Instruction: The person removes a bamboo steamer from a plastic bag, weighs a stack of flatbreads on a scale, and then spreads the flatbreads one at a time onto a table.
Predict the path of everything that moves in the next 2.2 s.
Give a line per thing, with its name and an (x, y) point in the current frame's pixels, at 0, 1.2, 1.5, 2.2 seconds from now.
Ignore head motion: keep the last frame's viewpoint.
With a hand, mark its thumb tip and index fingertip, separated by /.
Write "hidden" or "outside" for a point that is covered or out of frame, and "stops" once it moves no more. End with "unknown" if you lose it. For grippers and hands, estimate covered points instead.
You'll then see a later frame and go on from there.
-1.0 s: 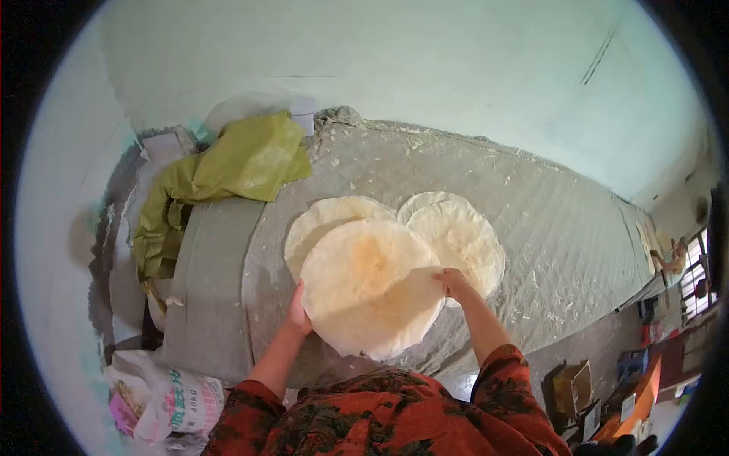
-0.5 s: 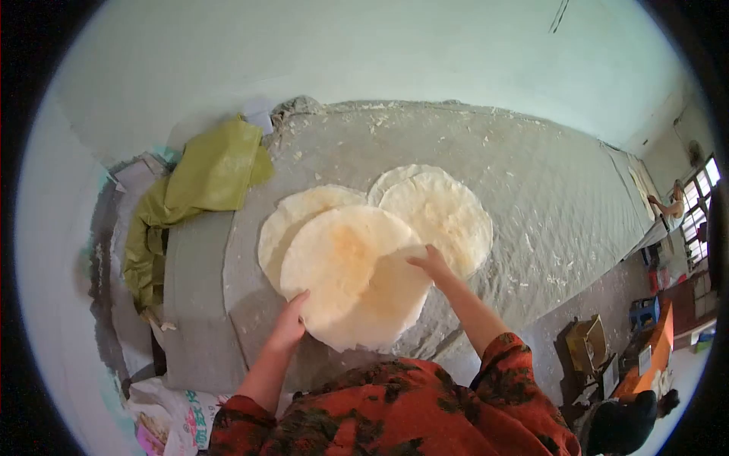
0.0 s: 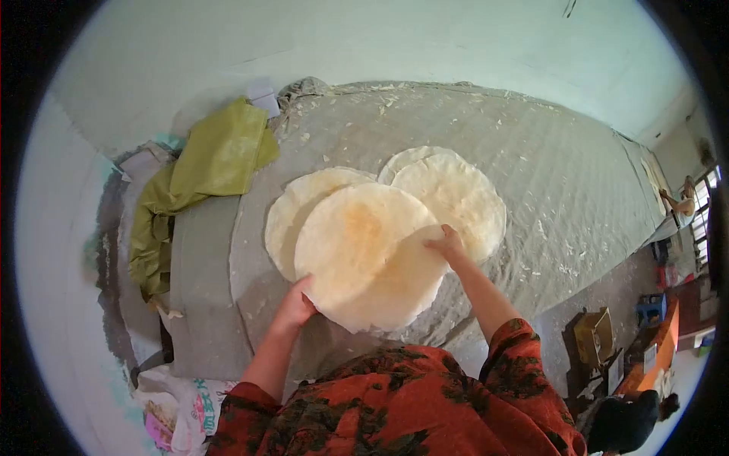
stack of round flatbreads: (371, 258) (517, 403) outside outside
left hand: (312, 276)/(322, 270) (496, 374)/(505, 350) (536, 447)/(543, 438) (540, 447)/(546, 442)
right hand: (428, 244)/(438, 229) (526, 429)/(537, 422) outside outside

